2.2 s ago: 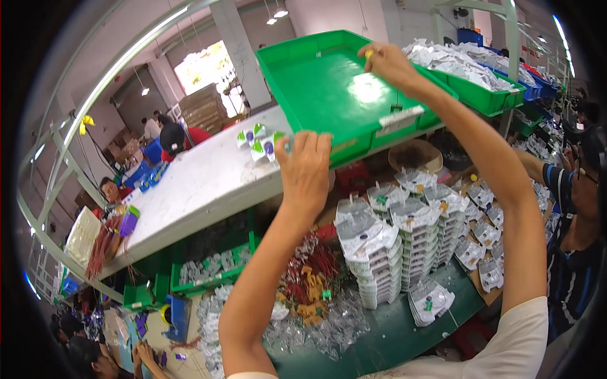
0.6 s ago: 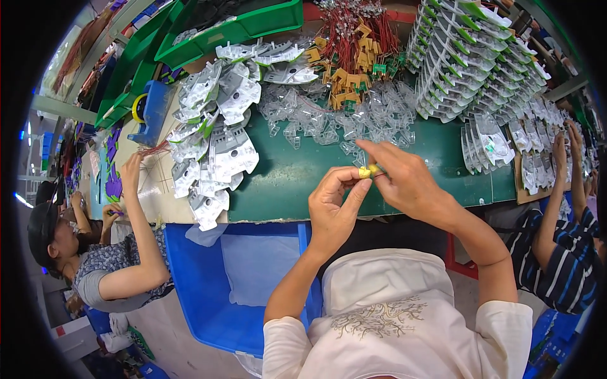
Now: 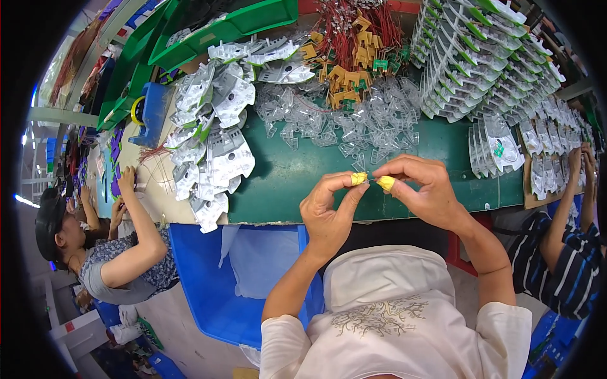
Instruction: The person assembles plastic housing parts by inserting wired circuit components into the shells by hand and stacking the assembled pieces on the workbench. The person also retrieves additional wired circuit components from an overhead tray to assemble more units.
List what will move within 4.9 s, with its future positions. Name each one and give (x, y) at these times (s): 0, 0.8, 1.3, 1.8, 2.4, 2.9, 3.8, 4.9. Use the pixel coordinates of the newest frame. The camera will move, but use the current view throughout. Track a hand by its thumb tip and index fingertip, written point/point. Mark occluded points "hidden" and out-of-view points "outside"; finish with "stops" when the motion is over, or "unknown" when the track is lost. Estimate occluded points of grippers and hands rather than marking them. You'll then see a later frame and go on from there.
white and grey housing shell: (273, 52) (273, 52) (277, 52) (358, 197) (364, 200) (374, 202) (377, 204) (379, 205)
small circuit board with red wires: (374, 181) (357, 159) (396, 164) (406, 180) (423, 175) (431, 178) (431, 187) (404, 208)
clear plastic insert: hidden hidden hidden (346, 154) (346, 154) (350, 165) (377, 181) (375, 180)
left hand: (363, 187)/(355, 179) (351, 155)/(347, 139) (275, 70)/(276, 62) (355, 225)/(358, 216) (361, 195)/(352, 185) (347, 189)/(351, 176) (366, 201)/(367, 178) (363, 206)/(385, 181)
right hand: (386, 184)/(378, 173) (368, 160)/(364, 157) (391, 172)/(390, 167) (402, 184)/(401, 178) (383, 206)/(373, 194) (392, 204)/(382, 194) (393, 217)/(392, 199) (410, 207)/(398, 202)

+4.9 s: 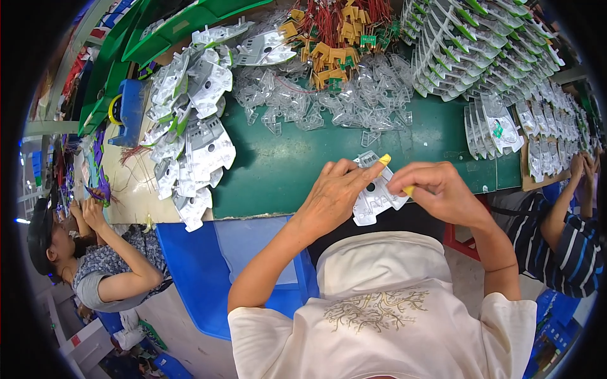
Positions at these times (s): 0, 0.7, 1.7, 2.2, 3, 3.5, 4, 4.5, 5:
white and grey housing shell: (374, 189) (375, 188) (494, 122) (511, 121) stops
small circuit board with red wires: (402, 191) (365, 200) (485, 126) (506, 128) stops
small circuit board with red wires: hidden hidden hidden hidden (348, 155) (370, 186) (340, 166) (335, 181) (373, 171)
clear plastic insert: (368, 162) (368, 160) (485, 100) hidden hidden hidden hidden hidden hidden
left hand: (356, 190)/(379, 162) (360, 187)/(375, 152) (373, 195)/(374, 170) (367, 189)/(365, 175) (326, 160)/(317, 142) (342, 169)/(329, 152) (335, 166)/(324, 154) (323, 184)/(330, 172) (224, 167)/(219, 150)
right hand: (407, 189)/(395, 185) (388, 205)/(379, 191) (519, 138)/(522, 132) (357, 124)/(354, 113) (372, 157)/(366, 154) (364, 173)/(355, 160) (347, 172)/(343, 166) (336, 187)/(329, 182) (371, 177)/(368, 170)

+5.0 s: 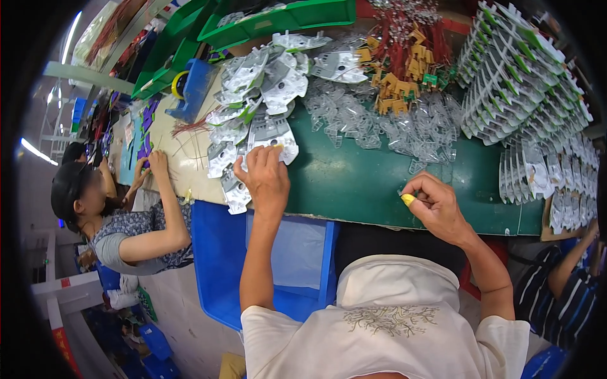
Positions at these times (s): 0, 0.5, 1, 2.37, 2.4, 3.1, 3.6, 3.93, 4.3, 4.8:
white and grey housing shell: (274, 141) (393, 195) (390, 199) (393, 200) (393, 200) (396, 199) (397, 201) (396, 202) (409, 203) (536, 166)
small circuit board with red wires: (414, 196) (412, 195) (440, 186) (442, 188) (441, 188) (426, 202) (412, 213) (402, 219) (399, 214) (531, 168)
clear plastic insert: hidden (367, 140) (369, 139) (397, 181) (397, 181) (394, 179) (392, 178) (389, 179) (398, 180) (527, 144)
left hand: (280, 164)/(279, 148) (391, 224)/(390, 208) (363, 162)/(367, 152) (378, 207)/(387, 194) (378, 207)/(388, 194) (384, 199)/(387, 172) (385, 204)/(404, 173) (383, 201)/(394, 168) (372, 194)/(380, 173) (373, 191)/(375, 180)
right hand: (411, 200)/(409, 194) (409, 204)/(413, 197) (408, 206)/(398, 194) (408, 208)/(401, 196) (408, 208)/(401, 197) (407, 217)/(409, 198) (421, 217)/(412, 204) (413, 226)/(407, 216) (439, 214)/(442, 204) (551, 188)/(555, 181)

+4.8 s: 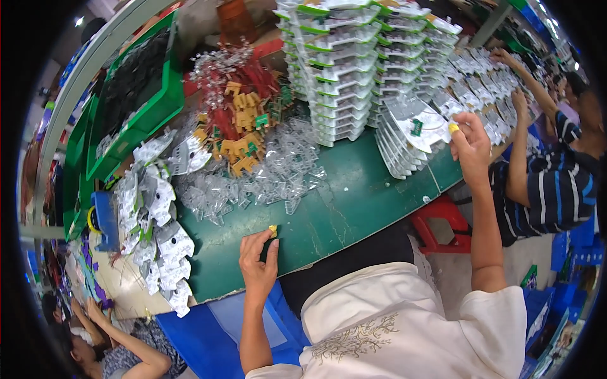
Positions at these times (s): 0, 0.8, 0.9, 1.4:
small circuit board with red wires: hidden (213, 140) (205, 133) (224, 130)
left hand: (275, 243)/(271, 233) (287, 242)/(283, 234) stops
right hand: (452, 130)/(453, 120) (229, 141)/(225, 133) (219, 145)/(213, 137) (223, 102)/(221, 109)

